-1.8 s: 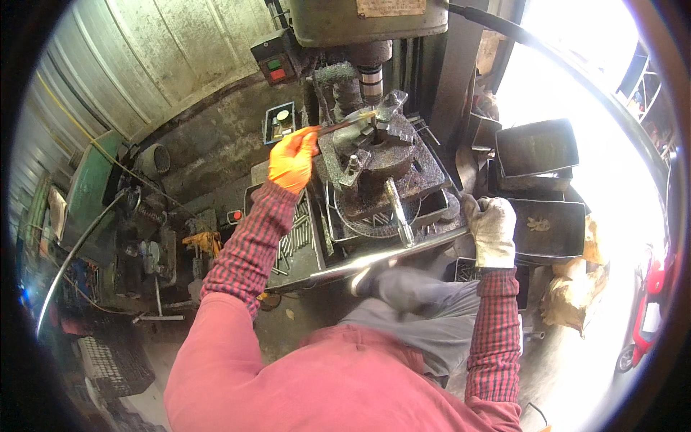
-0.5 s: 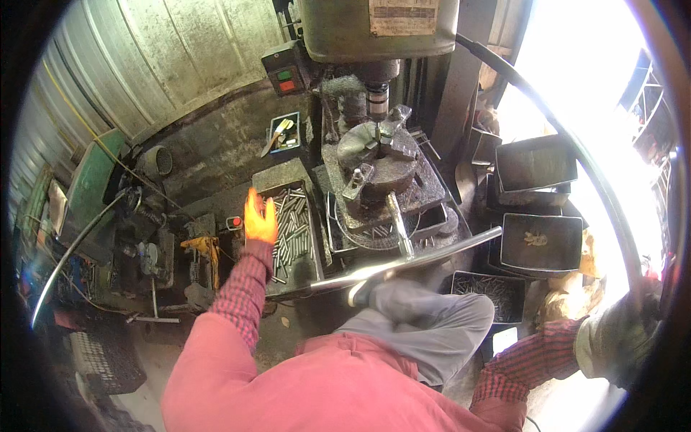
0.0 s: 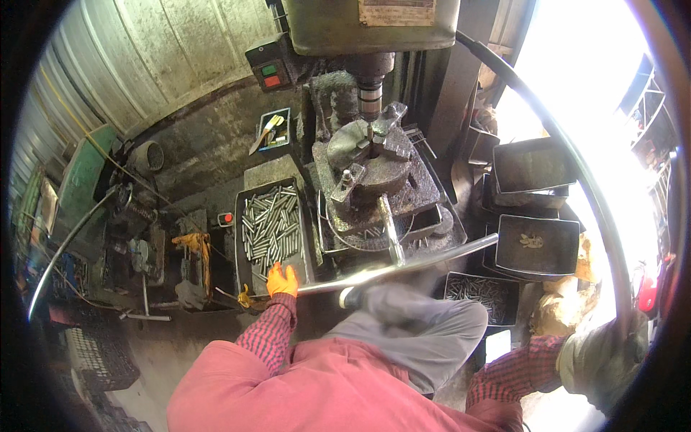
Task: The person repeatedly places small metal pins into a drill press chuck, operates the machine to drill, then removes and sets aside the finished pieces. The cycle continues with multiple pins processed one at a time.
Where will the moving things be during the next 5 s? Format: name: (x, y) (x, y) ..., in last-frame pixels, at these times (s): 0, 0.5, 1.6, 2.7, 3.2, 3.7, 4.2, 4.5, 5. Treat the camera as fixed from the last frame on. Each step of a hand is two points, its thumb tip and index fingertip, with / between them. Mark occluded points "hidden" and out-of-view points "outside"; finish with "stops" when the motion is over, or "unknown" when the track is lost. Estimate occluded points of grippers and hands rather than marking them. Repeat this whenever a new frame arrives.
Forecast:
long drill press feed lever: hidden (567, 159) (551, 159) (570, 149) (575, 146) (585, 146) (591, 142) (596, 139) (607, 132)

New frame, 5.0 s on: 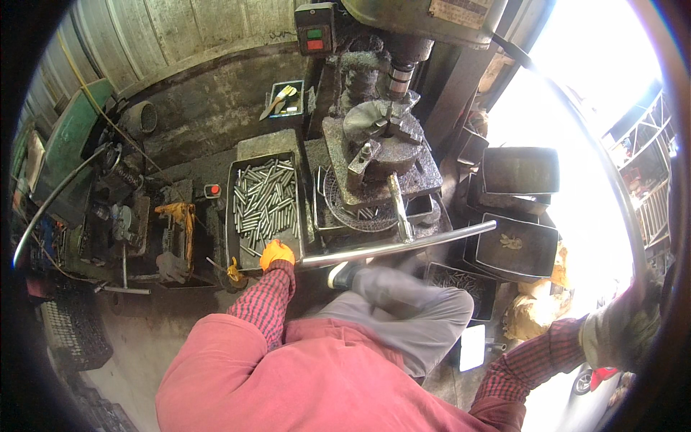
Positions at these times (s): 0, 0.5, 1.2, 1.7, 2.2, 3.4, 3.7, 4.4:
left hand: (282, 244)/(278, 243) (282, 233)/(274, 232) (348, 264)/(347, 253) (369, 269)/(362, 237) (246, 220)/(243, 212) (376, 103)/(377, 102) (387, 120)/(380, 116) (385, 119)/(375, 113)
right hand: (643, 286)/(654, 292) (646, 269)/(655, 261) (500, 191)/(488, 187) (529, 177)/(496, 168) (319, 271)/(324, 258) (407, 267)/(423, 243) (451, 253)/(473, 239) (394, 263)/(407, 215)

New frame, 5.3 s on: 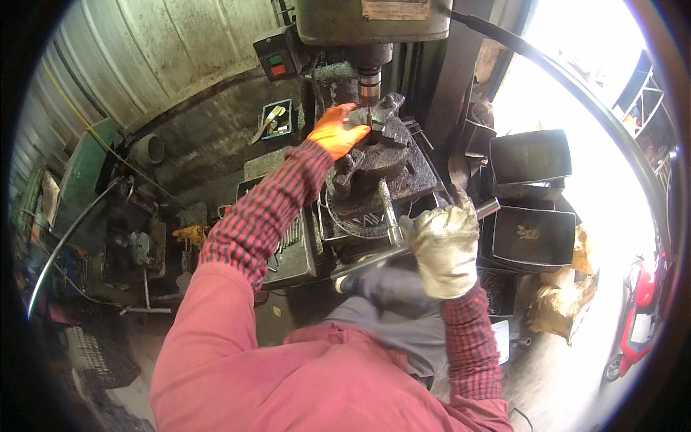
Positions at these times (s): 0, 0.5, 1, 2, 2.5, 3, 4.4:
small wooden-handled brush: (267, 123) (267, 123) (267, 123) (267, 123) (267, 123) (333, 125) (268, 123)
long drill press feed lever: (602, 112) (602, 112) (602, 112) (585, 139) (578, 145) (571, 150) (551, 154)
left hand: (366, 129)/(352, 104) (342, 260)/(350, 274) (319, 249)/(323, 260) (278, 242)/(297, 246) (263, 137)/(253, 129) (300, 144)/(304, 131) (272, 200)/(257, 191)
right hand: (412, 222)/(428, 230) (441, 194)/(459, 200) (464, 210)/(461, 204) (649, 285)/(655, 281) unknown

